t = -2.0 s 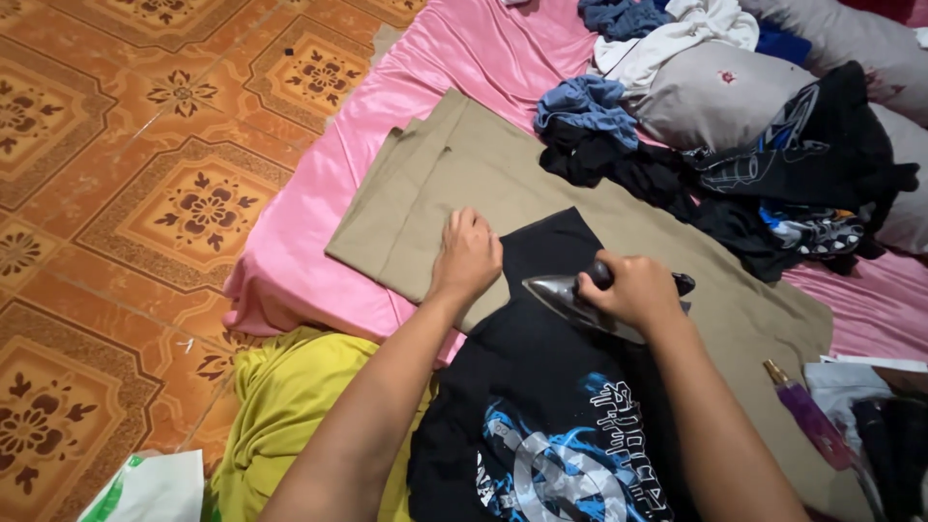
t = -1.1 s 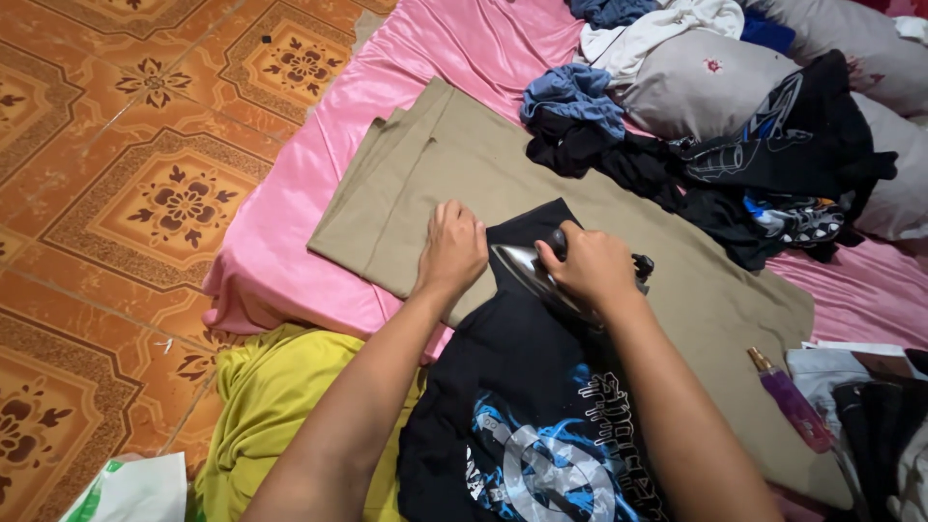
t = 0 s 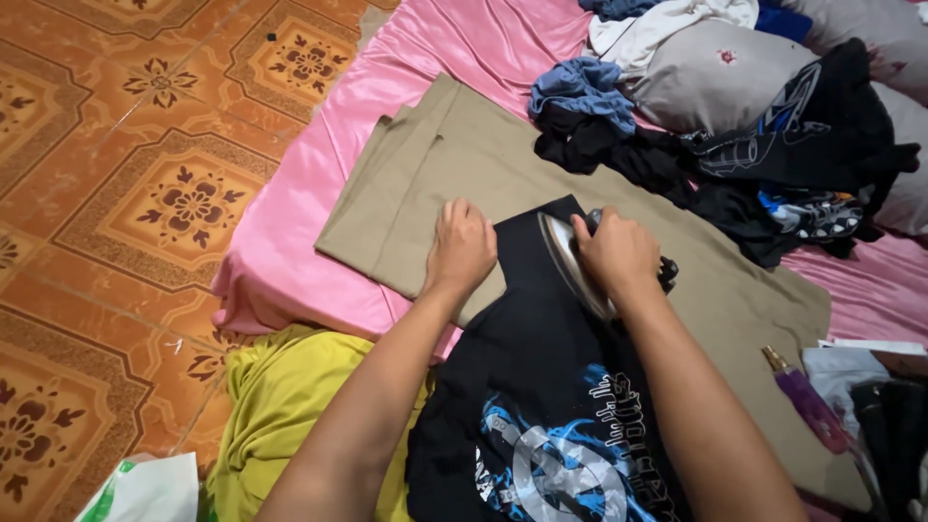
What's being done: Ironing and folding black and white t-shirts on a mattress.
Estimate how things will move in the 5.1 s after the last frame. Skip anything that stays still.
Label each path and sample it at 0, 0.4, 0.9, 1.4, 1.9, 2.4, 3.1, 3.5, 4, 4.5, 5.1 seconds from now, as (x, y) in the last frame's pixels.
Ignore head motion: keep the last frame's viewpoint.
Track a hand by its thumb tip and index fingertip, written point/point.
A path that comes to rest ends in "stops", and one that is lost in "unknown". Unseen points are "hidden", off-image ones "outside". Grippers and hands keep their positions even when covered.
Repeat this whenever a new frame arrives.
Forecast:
clothes iron: (594, 261) (616, 239) (800, 236) (785, 289) (788, 288) (801, 282) (805, 293) (785, 305) stops
black t-shirt with blue and white print: (536, 406) (541, 405) (558, 401) (549, 419) (563, 418) (563, 418) (563, 418) (563, 418) (554, 421) (597, 440) (586, 303)
left hand: (490, 225)/(479, 219) (490, 224)/(481, 221) (489, 220)/(480, 218) (488, 220)/(475, 215) (618, 337)/(628, 294) (622, 336)/(630, 291) (619, 338)/(624, 292) (616, 337)/(617, 285) outside/(764, 507) (809, 391)/(818, 377) (674, 7)/outside
right hand: (576, 220)/(606, 224) (605, 196)/(634, 208) (840, 237)/(839, 250) (815, 295)/(820, 300) (807, 296)/(821, 305) (803, 290)/(825, 308) (842, 306)/(853, 313) (834, 356)/(835, 353) outside/(717, 521) (844, 418)/outside (762, 384)/(757, 353)

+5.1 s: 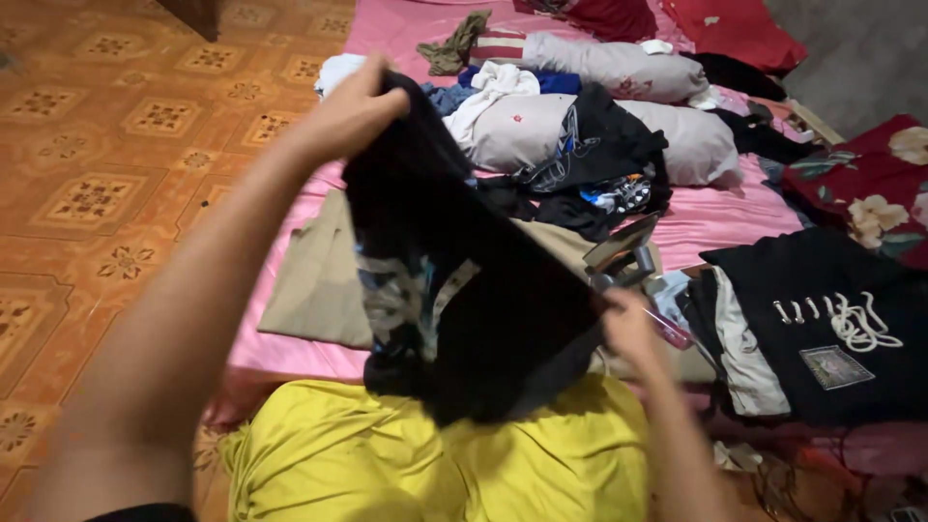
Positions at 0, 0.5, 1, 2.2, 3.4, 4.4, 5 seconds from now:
black t-shirt with blue and white print: (450, 283) (433, 313) (408, 357) (404, 383) (409, 312) (407, 349) (404, 350)

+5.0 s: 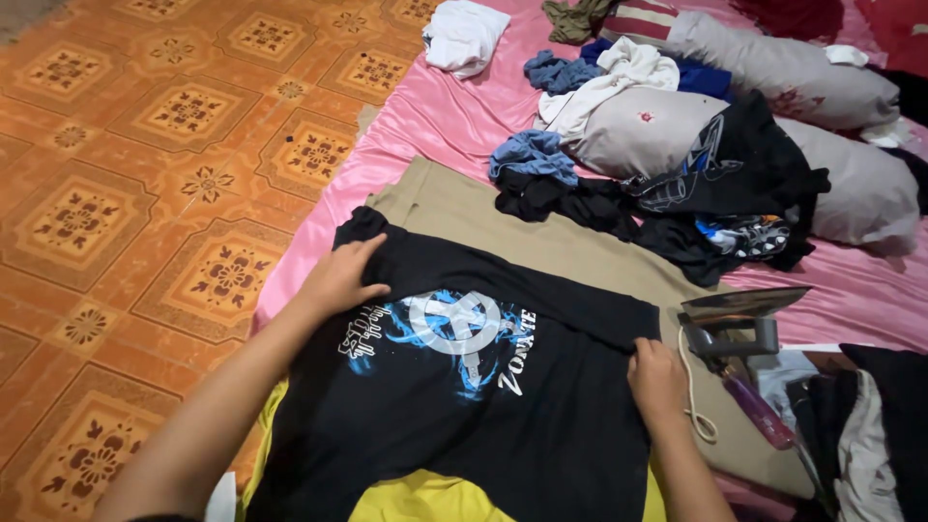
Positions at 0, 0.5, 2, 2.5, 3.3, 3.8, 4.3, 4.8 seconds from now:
black t-shirt with blue and white print: (457, 362) (458, 362) (465, 330) (462, 326) (472, 312) (465, 322) (461, 327) (459, 337)
left hand: (384, 287)/(380, 240) (337, 352)/(347, 328) (377, 247)/(379, 215) (322, 312)/(343, 274) (401, 166)/(392, 150) (314, 356)/(292, 340) (306, 421)/(286, 444) (261, 432)/(234, 444)
right hand: (635, 357)/(637, 344) (643, 378)/(636, 366) (593, 315)/(619, 292) (558, 409)/(560, 361) (563, 416)/(567, 368) (551, 505)/(547, 449) (573, 476)/(573, 470) (609, 469)/(605, 448)

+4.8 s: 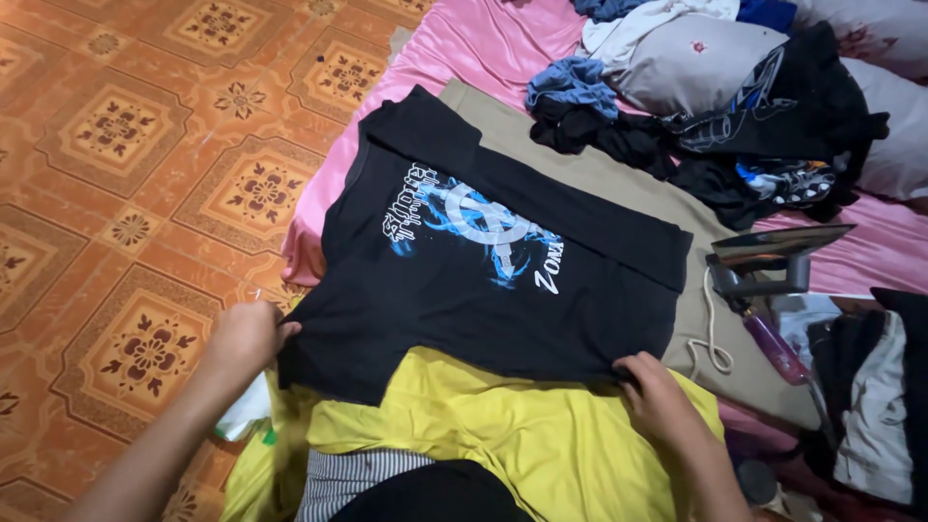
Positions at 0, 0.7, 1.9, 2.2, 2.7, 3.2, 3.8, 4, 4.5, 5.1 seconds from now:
black t-shirt with blue and white print: (486, 254) (502, 213) (499, 210) (494, 204) (494, 229) (479, 229) (494, 231) (492, 233) (480, 216) (497, 232)
left hand: (299, 327)/(275, 336) (386, 190)/(349, 171) (337, 177)/(327, 171) (389, 156)/(370, 133) (410, 133)/(382, 125) (402, 121)/(377, 100) (407, 127)/(402, 122) (410, 138)/(394, 128) (388, 152)/(387, 140) (403, 124)/(387, 114)
right hand: (621, 385)/(619, 366) (649, 288)/(674, 279) (677, 299)/(696, 272) (582, 271)/(591, 240) (456, 171)/(466, 169) (462, 151)/(486, 134) (466, 164)/(485, 151) (465, 165)/(485, 149) (452, 166)/(458, 147) (461, 150)/(479, 155)

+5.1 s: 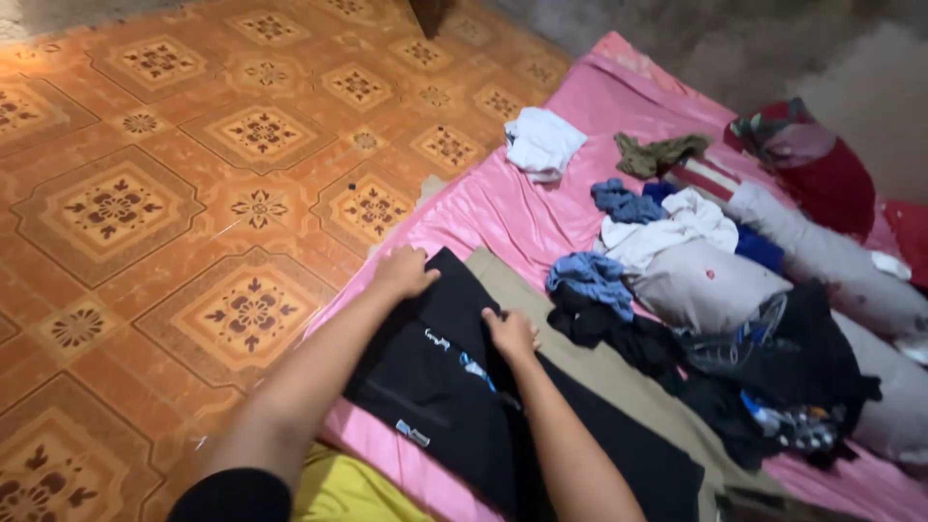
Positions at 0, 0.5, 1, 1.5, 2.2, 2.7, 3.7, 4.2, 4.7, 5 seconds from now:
black t-shirt with blue and white print: (508, 413) (521, 420) (519, 415) (518, 426) (518, 435) (555, 446) (620, 494) (647, 516) (626, 496) (620, 494)
left hand: (436, 274)/(421, 258) (453, 265)/(439, 252) (461, 260)/(455, 253) (403, 311)/(396, 305) (396, 339)/(376, 325) (450, 358)/(445, 326) outside/(615, 512) outside (647, 468)/(654, 452) (680, 437)/(675, 427)
right hand: (487, 310)/(502, 316) (478, 307)/(489, 297) (480, 314)/(495, 299) (463, 359)/(473, 355) (411, 396)/(436, 349) (465, 329)/(437, 330) (608, 495)/(649, 469) outside outside outside

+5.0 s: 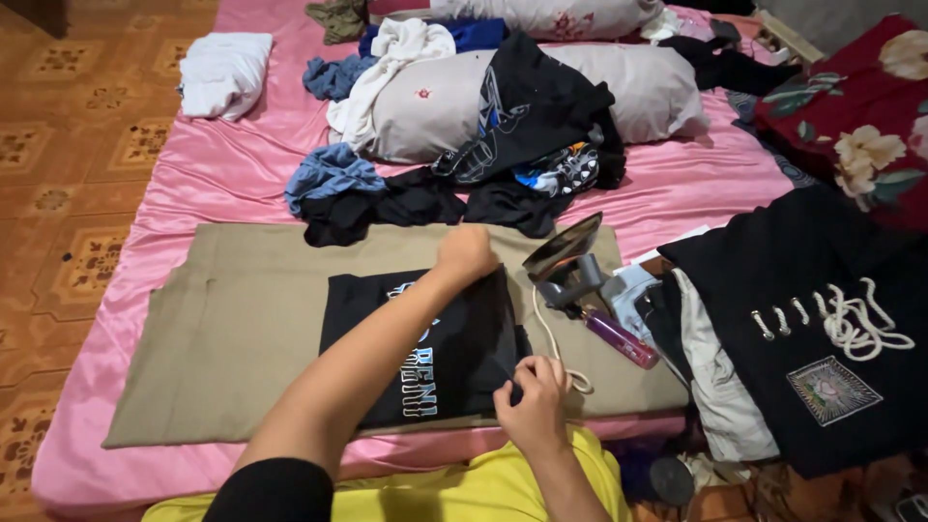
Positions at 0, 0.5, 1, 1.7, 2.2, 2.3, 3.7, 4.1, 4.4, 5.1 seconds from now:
black t-shirt with blue and white print: (428, 348) (424, 339) (436, 342) (472, 376) outside (857, 270) (789, 299) stops
left hand: (487, 255)/(482, 249) (413, 274)/(403, 256) (364, 314)/(354, 324) outside/(569, 479) (801, 299)/(786, 278) (727, 277)/(722, 278) (363, 345)/(352, 307) (236, 351)/(213, 322) (229, 348)/(181, 324) (280, 335)/(270, 302)
right hand: (508, 384)/(515, 382) (478, 396)/(485, 348) (463, 369)/(468, 342) (479, 435)/(501, 420) (807, 230)/(871, 209) (769, 233)/(819, 212) (484, 347)/(484, 309) (325, 414)/(324, 361) (338, 402)/(329, 353) (438, 317)/(450, 280)

